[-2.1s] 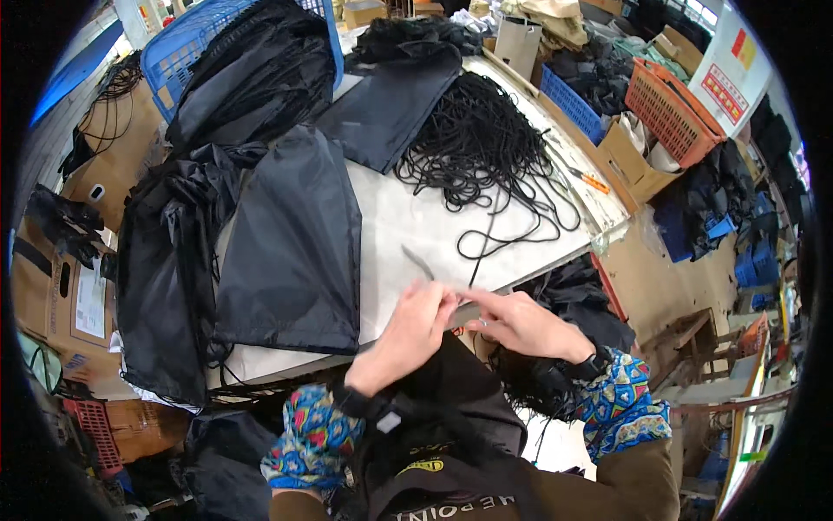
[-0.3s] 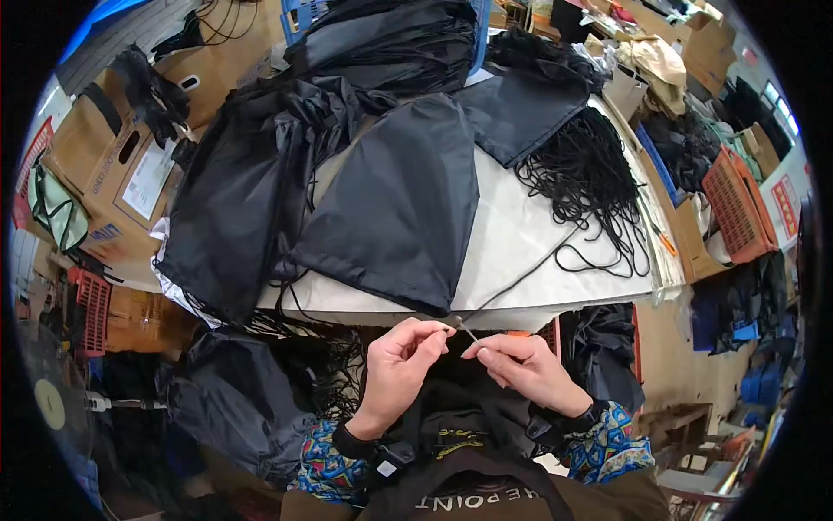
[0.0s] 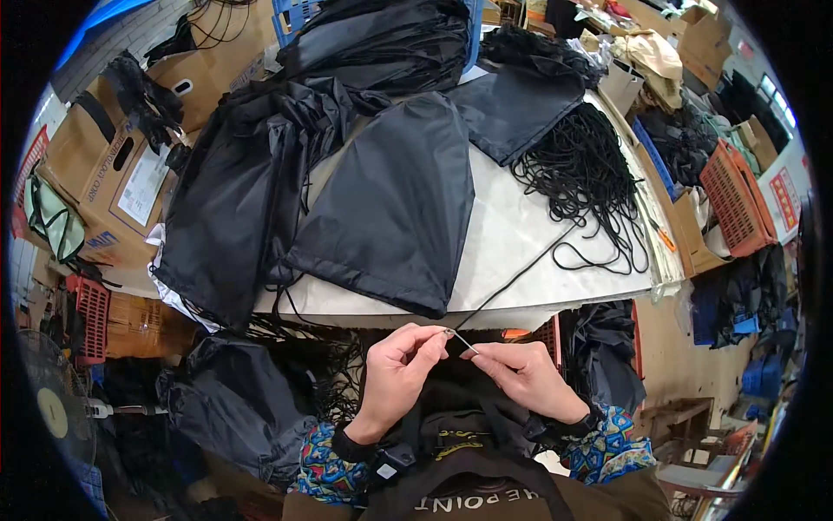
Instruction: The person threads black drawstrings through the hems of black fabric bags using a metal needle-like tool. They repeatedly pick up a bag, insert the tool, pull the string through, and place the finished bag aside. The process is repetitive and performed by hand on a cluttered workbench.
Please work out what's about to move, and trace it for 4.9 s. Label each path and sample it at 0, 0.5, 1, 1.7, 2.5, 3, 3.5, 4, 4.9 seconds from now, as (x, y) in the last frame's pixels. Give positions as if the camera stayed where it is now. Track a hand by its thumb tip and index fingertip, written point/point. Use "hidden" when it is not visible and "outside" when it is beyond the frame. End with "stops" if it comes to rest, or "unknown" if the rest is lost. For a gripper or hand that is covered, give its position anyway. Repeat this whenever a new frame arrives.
black fabric bag: (394, 211) (394, 211) (394, 211) (410, 214) (403, 214) (393, 185) (401, 182) (472, 188) (467, 172)
black drawstring: (505, 287) (503, 294) (424, 383) (557, 307) (558, 305) (497, 285) (501, 293) (350, 250) (545, 307)
long metal threading needle: (469, 345) (532, 374) (477, 427) (507, 314) (546, 362) (582, 311) (586, 323) (553, 313) (680, 372)
left hand: (441, 340)/(448, 333) (444, 345)/(452, 332) (418, 326)/(419, 329) (451, 299)/(451, 319) (449, 296)/(451, 309) (395, 248)/(404, 267) (382, 232)/(400, 258) (516, 275)/(518, 280) (373, 244)/(386, 234)
right hand: (478, 363)/(471, 352) (484, 366)/(479, 353) (489, 439)/(475, 423) (478, 324)/(482, 312) (496, 342)/(492, 332) (590, 323)/(588, 311) (580, 334)/(579, 322) (531, 305)/(532, 308) (742, 375)/(741, 367)

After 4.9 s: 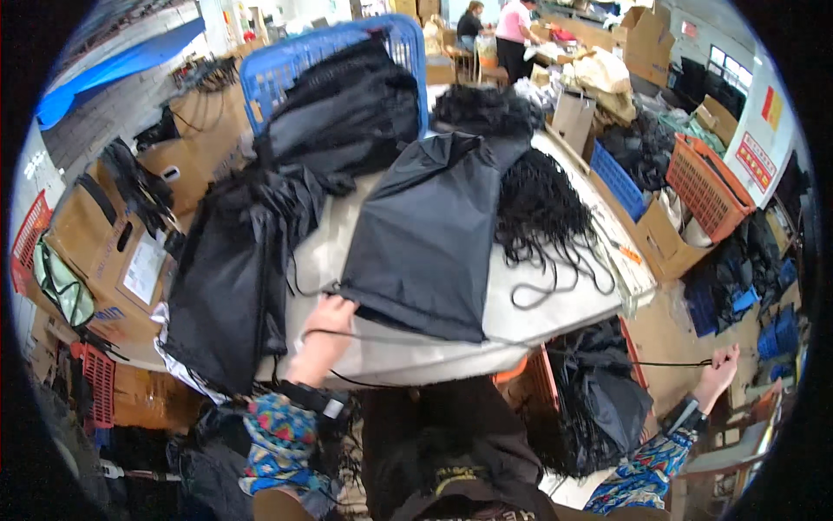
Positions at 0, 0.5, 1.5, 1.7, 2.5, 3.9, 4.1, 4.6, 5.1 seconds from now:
black fabric bag: (423, 237) (407, 238) (411, 254) (411, 255) (391, 252) (412, 324) (432, 289) (479, 270) (198, 298)
black drawstring: (521, 344) (461, 346) (450, 344) (454, 348) (437, 363) (609, 237) (650, 226) (602, 279) hidden
long metal threading needle: (670, 365) (485, 304) (517, 368) (516, 366) (514, 369) (591, 217) (635, 251) (650, 256) hidden
left hand: (345, 317)/(354, 307) (417, 337)/(415, 338) (414, 331)/(419, 340) (425, 333)/(429, 342) (359, 315)/(369, 329) (325, 367)/(313, 365) (365, 300)/(318, 267) (373, 230)/(349, 210) (145, 341)/(146, 346)
right hand: (736, 343)/(733, 336) (465, 301)/(462, 312) (485, 360)/(478, 346) (486, 362)/(476, 345) (507, 376)/(502, 365) (740, 170)/(728, 156) (741, 219)/(725, 196) (686, 280)/(694, 255) (671, 298)/(673, 283)

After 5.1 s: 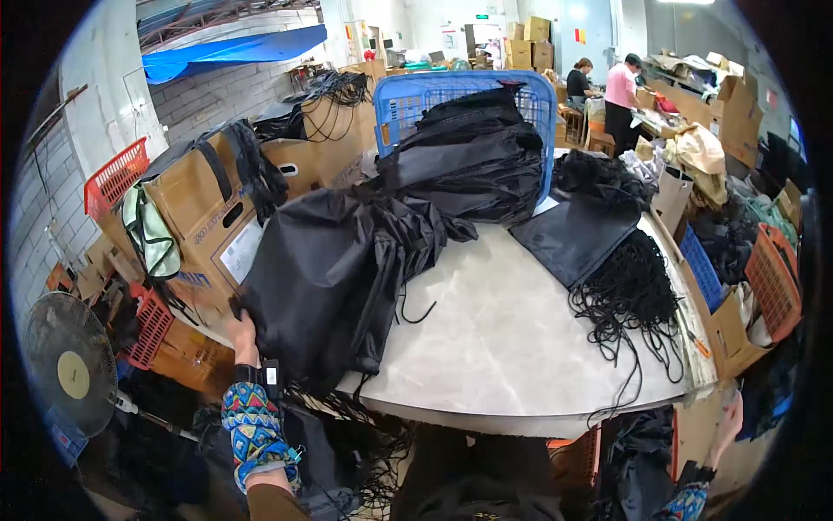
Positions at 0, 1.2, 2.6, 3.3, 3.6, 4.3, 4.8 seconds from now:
black fabric bag: (310, 287) (344, 277) (329, 288) stops
black drawstring: hidden (639, 358) (605, 392) (565, 399) (535, 402) (550, 405) (544, 389)
long metal threading needle: hidden (653, 376) (615, 422) (631, 431) (640, 390) (615, 415) (651, 383)
left hand: (242, 305)/(239, 310) (351, 262)/(353, 250) (579, 389)/(581, 385) (499, 497)/(497, 502) (437, 444)/(437, 456) (491, 420)/(504, 424) (407, 391)/(427, 366)
right hand: (733, 405)/(739, 391) (646, 372)/(646, 373) (596, 422)/(591, 395) (622, 419)/(618, 394) (630, 387)/(628, 387) (575, 411)/(569, 410) (616, 394)/(612, 399)

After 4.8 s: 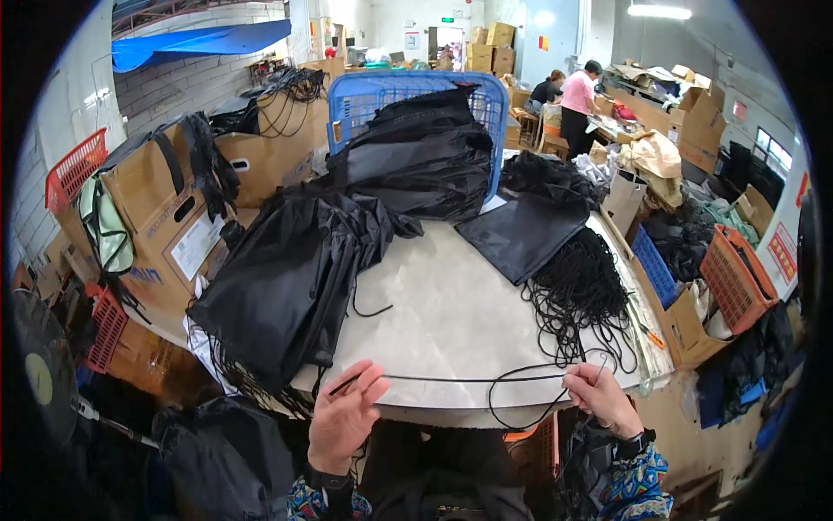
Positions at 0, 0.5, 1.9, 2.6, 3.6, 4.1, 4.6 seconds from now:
black fabric bag: (523, 234) (523, 234) (523, 234) (537, 230) (482, 320) (475, 316) (483, 306)
black drawstring: (488, 380) (454, 401) (460, 412) (580, 369) (578, 381) (575, 399) (569, 411)
long metal threading needle: (599, 371) (499, 407) (491, 442) (592, 423) (554, 416) (531, 442) (510, 453)
left hand: (349, 386)/(367, 361) (445, 389)/(455, 380) (460, 371)/(463, 374) (525, 285)/(516, 273) (417, 423)/(395, 414) (423, 408)/(414, 416) (440, 387)/(439, 391)
right hand: (563, 384)/(560, 389) (496, 417)/(485, 411) (492, 449)/(488, 441) (561, 385)/(561, 378) (536, 408)/(538, 404) (512, 435)/(514, 430) (483, 441)/(484, 435)

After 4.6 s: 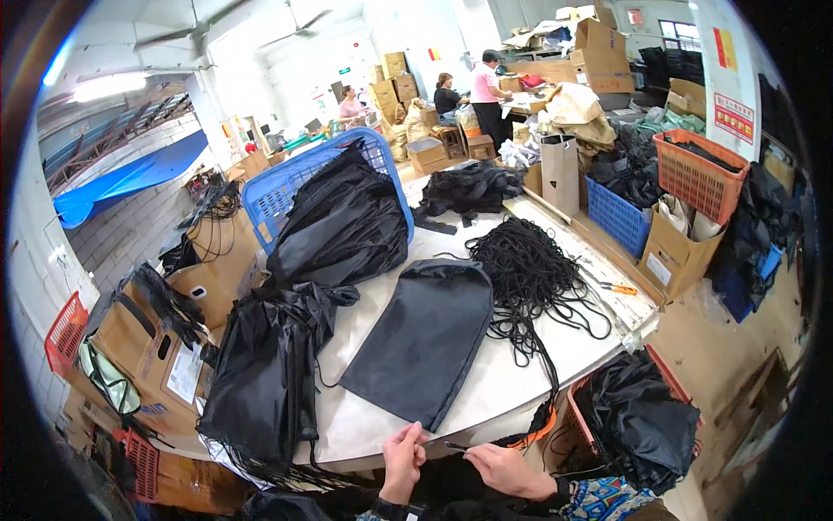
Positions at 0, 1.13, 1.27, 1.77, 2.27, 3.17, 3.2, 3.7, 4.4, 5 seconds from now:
black fabric bag: (423, 341) (406, 366) (403, 364) (409, 361) (408, 356) (408, 360) (408, 359) (407, 357) (388, 371) (440, 354)
black drawstring: (547, 404) (527, 424) (525, 429) (528, 409) (531, 403) (531, 408) (531, 408) (431, 433) (443, 444) (460, 443)
long metal threading needle: (501, 462) (472, 449) (478, 452) (478, 440) (521, 454) (523, 458) (523, 458) (496, 448) (476, 450) (490, 444)
left hand: (416, 425)/(418, 429) (417, 450)/(424, 454) (418, 445)/(424, 447) (423, 438)/(431, 439) (429, 430)/(434, 430) (427, 434)/(431, 434) (426, 434)/(430, 434) (400, 428)/(404, 431) (390, 418)/(399, 434) (440, 418)/(443, 419)
right hand: (469, 460)/(469, 455) (446, 448)/(445, 442) (447, 448)/(446, 443) (456, 438)/(454, 429) (456, 444)/(465, 443) (454, 446)/(464, 447) (454, 446)/(464, 448) (460, 448)/(460, 439) (458, 453)/(454, 444) (466, 441)/(458, 451)

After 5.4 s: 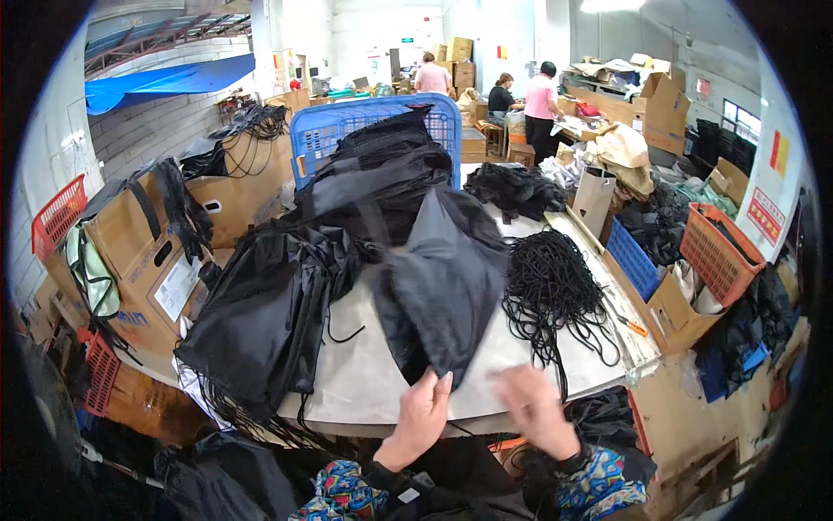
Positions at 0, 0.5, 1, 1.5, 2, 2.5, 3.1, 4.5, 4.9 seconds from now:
black fabric bag: (440, 287) (471, 319) (449, 324) (451, 323) (454, 320) (453, 320) (454, 327) (513, 348) (493, 384)
black drawstring: (466, 430) (599, 403) (502, 420) (482, 416) (478, 410) (476, 410) (473, 430) (536, 294) (615, 384)
long metal threading needle: (559, 426) (607, 411) (553, 399) (496, 421) (501, 432) (522, 445) (500, 442) hidden (614, 334)
left hand: (449, 376)/(454, 366) (406, 401)/(410, 399) (416, 410)/(419, 393) (464, 413)/(460, 415) (454, 397)/(465, 398) (458, 403)/(465, 404) (440, 400)/(445, 405) (459, 431)/(456, 430) (419, 399)/(395, 373)
right hand: (501, 393)/(498, 379) (699, 381)/(702, 371) (542, 403)/(534, 406) (477, 415)/(477, 414) (489, 429)/(487, 419) (487, 428)/(484, 414) (488, 442)/(488, 437) (530, 299)/(511, 305) (750, 306)/(740, 293)

